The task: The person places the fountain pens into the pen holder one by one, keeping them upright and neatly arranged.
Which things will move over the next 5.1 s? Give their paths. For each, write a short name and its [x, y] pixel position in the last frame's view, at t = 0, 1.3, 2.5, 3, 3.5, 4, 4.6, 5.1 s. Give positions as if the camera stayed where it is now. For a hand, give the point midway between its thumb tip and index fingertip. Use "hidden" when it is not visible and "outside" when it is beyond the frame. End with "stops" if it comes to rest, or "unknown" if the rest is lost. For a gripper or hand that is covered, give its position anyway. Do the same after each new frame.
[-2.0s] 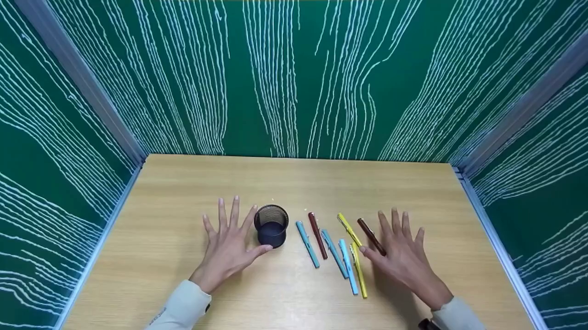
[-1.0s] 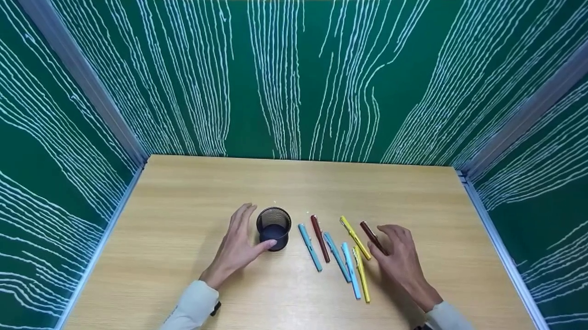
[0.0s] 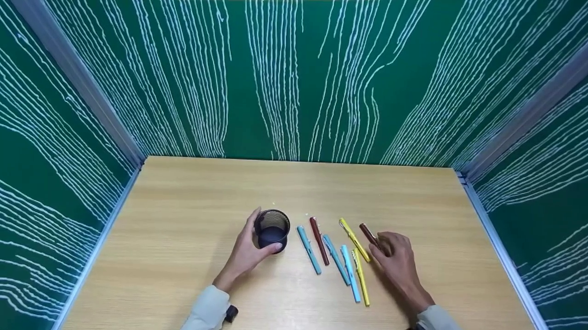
dark red fountain pen: [373, 240] [373, 239] [372, 239] [372, 239] [374, 238] [375, 232] [375, 226] [370, 225]
right hand: [385, 238] [382, 239] [382, 238] [382, 239] [385, 239] [386, 234] [386, 227] [381, 224]

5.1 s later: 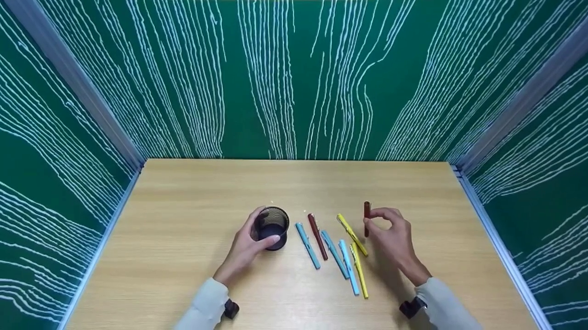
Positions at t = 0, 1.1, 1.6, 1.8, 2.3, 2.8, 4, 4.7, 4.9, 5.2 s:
dark red fountain pen: [367, 219] [343, 212] [327, 207] [321, 205] [306, 203] [291, 204] [278, 223] [263, 225] stops
right hand: [378, 217] [353, 210] [339, 205] [331, 203] [316, 200] [301, 202] [289, 223] [300, 220] [308, 218] [320, 217]

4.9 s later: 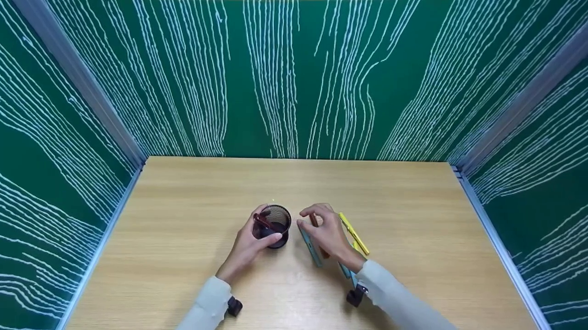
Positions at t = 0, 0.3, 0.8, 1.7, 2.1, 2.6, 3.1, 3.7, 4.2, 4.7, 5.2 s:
yellow fountain pen: [355, 234] [355, 234] [355, 234] [354, 229] [355, 229] [359, 230] [358, 232] [363, 233] [371, 225] [375, 219] [375, 219]
right hand: [310, 216] [322, 215] [342, 219] [360, 224] [360, 226] [359, 226] [359, 228] [365, 227] [374, 220] [378, 215] [378, 214]

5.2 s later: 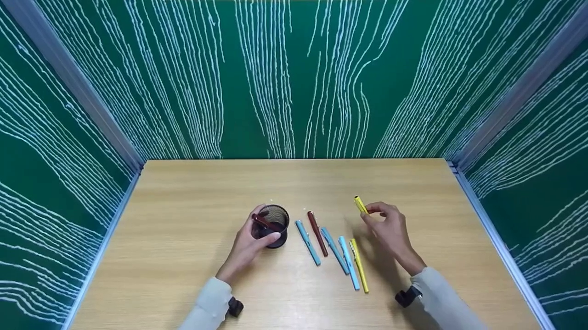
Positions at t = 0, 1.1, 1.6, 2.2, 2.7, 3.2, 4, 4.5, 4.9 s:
yellow fountain pen: [366, 212] [356, 219] [348, 217] [339, 215] [328, 215] [316, 214] [293, 209] [279, 209] [273, 215]
right hand: [375, 211] [367, 213] [360, 211] [350, 212] [338, 212] [325, 210] [302, 204] [289, 205] [281, 211]

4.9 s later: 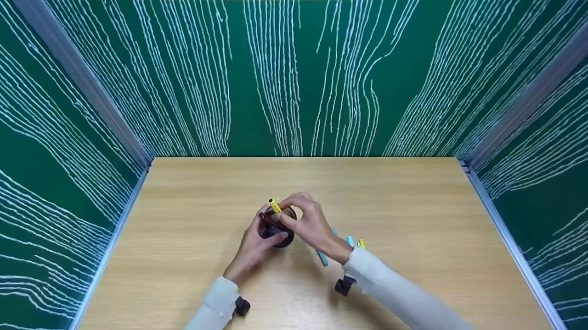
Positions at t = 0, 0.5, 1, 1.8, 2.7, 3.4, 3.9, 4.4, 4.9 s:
yellow fountain pen: [280, 214] [280, 218] [277, 221] [273, 226] stops
yellow fountain pen: [361, 245] [361, 245] [361, 245] [361, 245] [361, 245] [361, 245] [361, 245] [370, 268] [370, 266]
right hand: [288, 210] [288, 216] [288, 219] [298, 221] [353, 223] [380, 243] [382, 250] [377, 253] [376, 251]

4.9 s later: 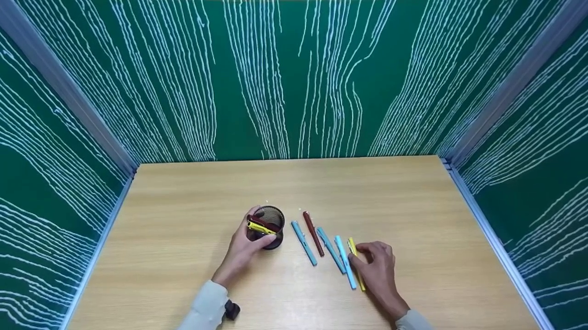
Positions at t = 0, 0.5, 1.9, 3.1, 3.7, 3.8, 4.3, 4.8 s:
yellow fountain pen: [356, 263] [355, 257] [351, 244] [338, 234] [316, 221] [315, 221] [310, 217] [303, 217]
right hand: [363, 249] [366, 251] [371, 232] [347, 217] [331, 214] [330, 214] [325, 212] [317, 211]

